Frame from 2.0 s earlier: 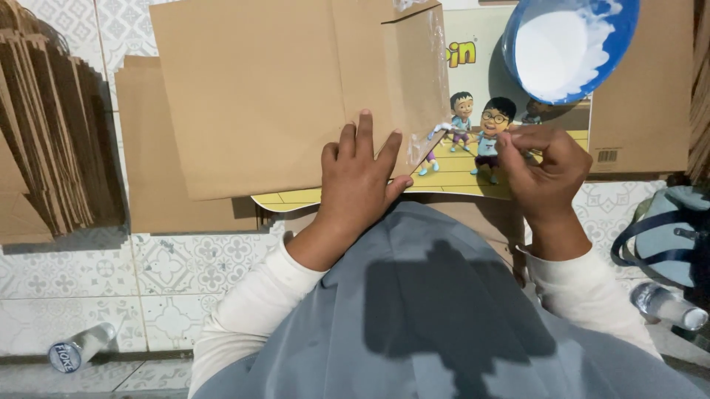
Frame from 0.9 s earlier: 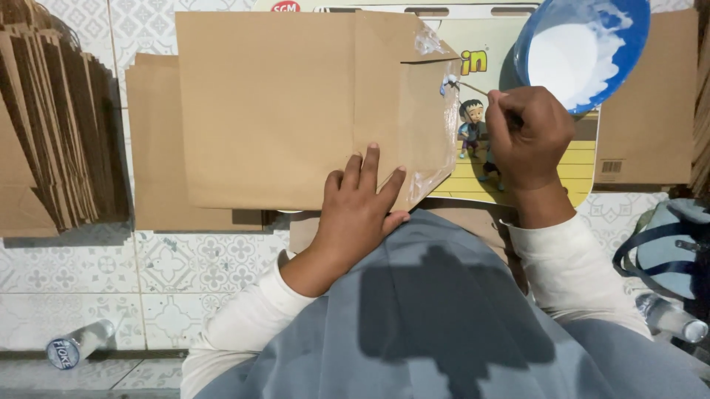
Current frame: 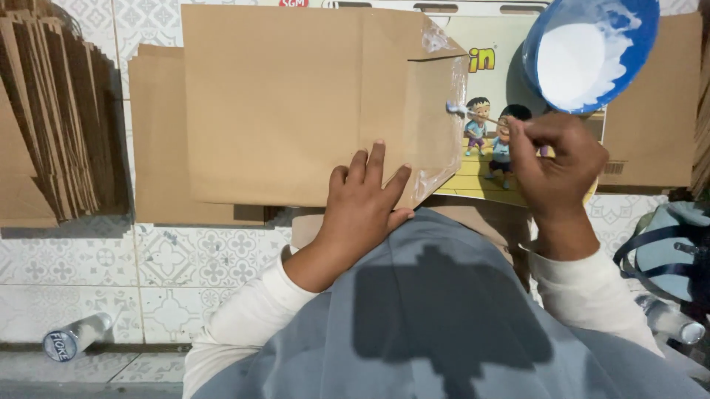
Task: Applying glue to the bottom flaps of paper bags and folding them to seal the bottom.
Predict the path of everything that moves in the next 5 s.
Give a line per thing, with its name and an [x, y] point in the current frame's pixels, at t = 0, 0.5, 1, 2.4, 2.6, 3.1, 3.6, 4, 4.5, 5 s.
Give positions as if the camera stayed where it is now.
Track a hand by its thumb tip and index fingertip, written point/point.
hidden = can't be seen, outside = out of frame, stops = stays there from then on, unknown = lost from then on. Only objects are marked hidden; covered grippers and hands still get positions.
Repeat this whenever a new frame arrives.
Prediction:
brown paper bag: [324, 106] [343, 94] [344, 88] [364, 73] [367, 74] [370, 72] [367, 72] [374, 71] [369, 72] [364, 68]
wooden glue stick: [494, 122] [592, 95] [595, 101] stops
left hand: [410, 211]/[404, 163] [404, 209]/[407, 168] [395, 214]/[397, 178] [356, 181]/[362, 130] [377, 176]/[371, 124] [384, 167]/[373, 124] [383, 161]/[375, 126] [416, 175]/[422, 146] [403, 182]/[378, 122] [405, 186]/[373, 118]
right hand: [513, 119]/[528, 137] [612, 103]/[623, 109] [644, 118]/outside [443, 164]/[454, 125] [446, 160]/[458, 123] [455, 148]/[477, 100] [454, 141]/[477, 95] [446, 142]/[469, 99] [384, 199]/[400, 117] [350, 174]/[356, 90]

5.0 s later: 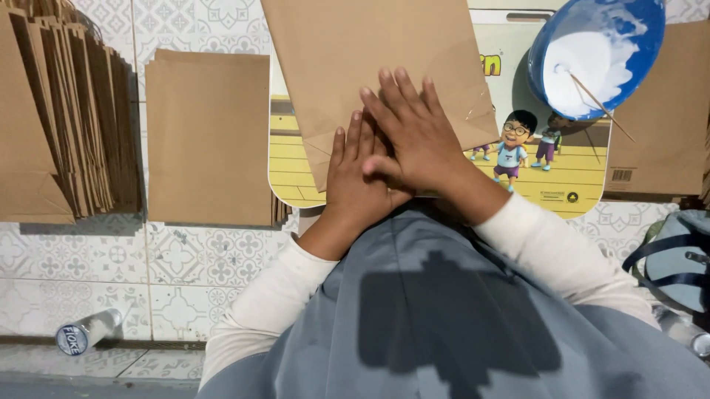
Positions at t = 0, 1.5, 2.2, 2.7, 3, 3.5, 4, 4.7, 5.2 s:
brown paper bag: [375, 69] [373, 56] [382, 51] [378, 55] [384, 46] [376, 47] [374, 50] [377, 45] [379, 54]
left hand: [413, 185]/[383, 117] [396, 107]/[370, 63] [372, 111]/[350, 70] [369, 117]/[349, 72] [369, 140]/[348, 96] [369, 139]/[348, 97] [368, 138]/[346, 96] [415, 117]/[390, 68] [416, 120]/[397, 72]
right hand: [360, 170]/[367, 90] [389, 130]/[384, 54] [392, 138]/[382, 56] [347, 168]/[336, 91] [354, 153]/[344, 81] [457, 85]/[410, 38] [383, 156]/[376, 77] [433, 71]/[442, 24] [419, 91]/[416, 44]

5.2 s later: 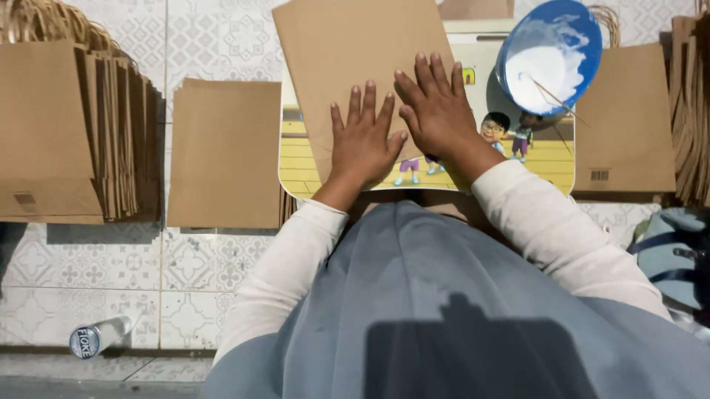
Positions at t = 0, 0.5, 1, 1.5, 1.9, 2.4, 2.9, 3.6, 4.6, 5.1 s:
brown paper bag: [372, 80] [373, 76] [371, 104] [393, 21] outside [661, 169] [626, 118] [603, 139] stops
left hand: [404, 133]/[387, 95] [337, 121]/[315, 96] [298, 151]/[282, 141] [316, 166]/[296, 151] [586, 209]/[572, 188] [604, 207]/[579, 176] [602, 158]/[552, 134] [671, 251]/[690, 231] [330, 223]/[320, 193] [203, 206]/[179, 199]
right hand: [405, 109]/[402, 72] [457, 94]/[464, 55] [457, 112]/[471, 84] [536, 137]/[555, 100] outside [693, 221]/[699, 216] [651, 158]/[665, 151] [667, 200]/[683, 190] [349, 210]/[342, 201] [291, 262]/[279, 257]

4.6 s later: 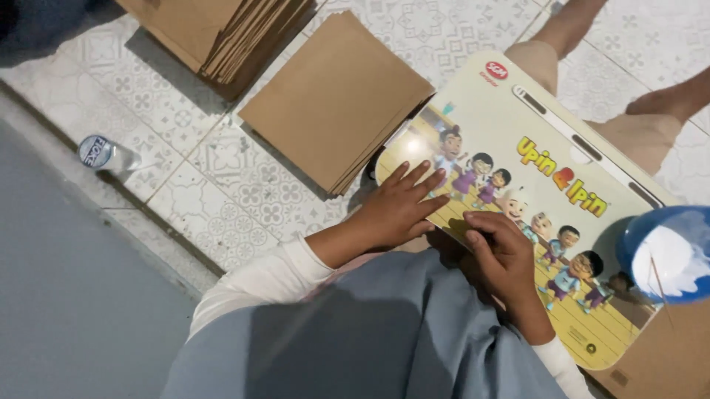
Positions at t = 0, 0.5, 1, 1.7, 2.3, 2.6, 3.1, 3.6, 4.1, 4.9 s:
brown paper bag: [336, 102] [336, 102] [336, 102] [378, 119] [362, 81] [448, 76] [606, 140] [651, 158] [658, 160] [654, 174]
left hand: [431, 226]/[448, 197] [334, 123]/[321, 100] [321, 131]/[301, 113] [306, 129]/[293, 123] [302, 97]/[300, 94] [436, 154]/[437, 153] [590, 281]/[606, 278] [578, 250]/[597, 208] [598, 250]/[617, 211] [560, 264]/[569, 249]
right hand: [467, 233]/[467, 221] [376, 230]/[369, 217] [373, 228]/[365, 199] [371, 235]/[365, 207] [359, 230]/[353, 190] [464, 162]/[470, 108] [617, 258]/[668, 229] [623, 269]/[662, 245] [602, 265]/[648, 244] [593, 266]/[612, 255]

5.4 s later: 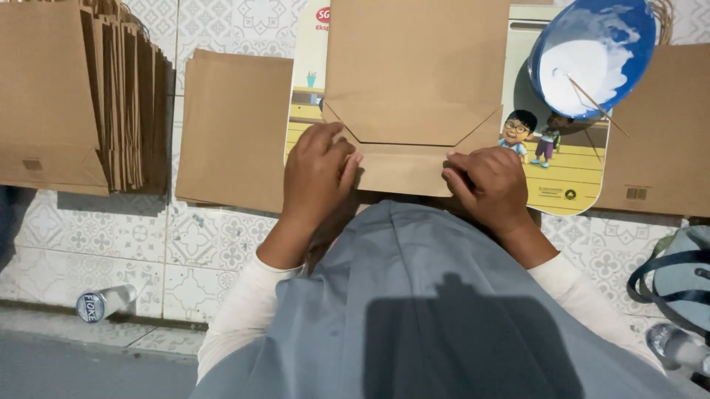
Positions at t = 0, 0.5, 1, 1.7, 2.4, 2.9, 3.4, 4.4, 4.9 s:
wooden glue stick: [593, 102] [593, 102] [593, 102] [593, 102] [593, 102] [606, 98] [610, 89] [581, 111] [581, 110]
left hand: [359, 156]/[351, 150] [359, 170]/[360, 128] [352, 106]/[349, 97] [437, 135]/[433, 99] [445, 152]/[446, 106] stops
right hand: [445, 167]/[449, 153] [449, 167]/[453, 153] [447, 166]/[452, 154] [446, 171]/[449, 160] [601, 151]/[639, 129] [621, 127]/[634, 111] [620, 104]/[630, 91] [586, 124]/[591, 120] [591, 115]/[597, 118]

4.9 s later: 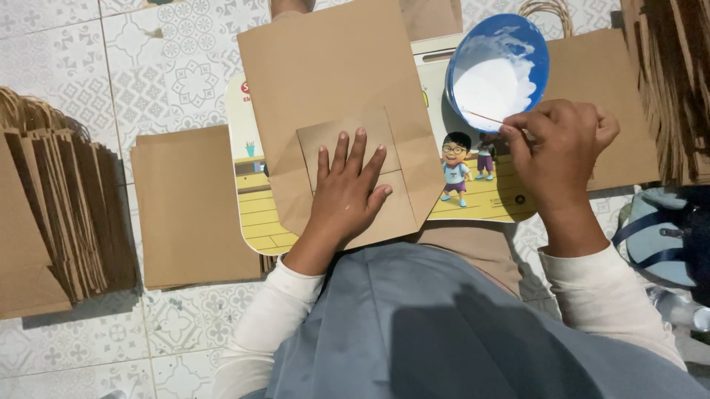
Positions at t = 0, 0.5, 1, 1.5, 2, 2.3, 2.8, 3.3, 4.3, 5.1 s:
wooden glue stick: [496, 122] [495, 119] [498, 113] [497, 101] [479, 115] [481, 115] [482, 111] [485, 107] [429, 136] [453, 154]
right hand: [505, 125]/[510, 127] [507, 124]/[509, 124] [510, 119]/[512, 116] [515, 111]/[512, 112] [488, 129]/[491, 123] [491, 123]/[492, 122] [494, 119]/[489, 118] [503, 118]/[493, 116] [437, 149]/[435, 141] [464, 166]/[463, 158]

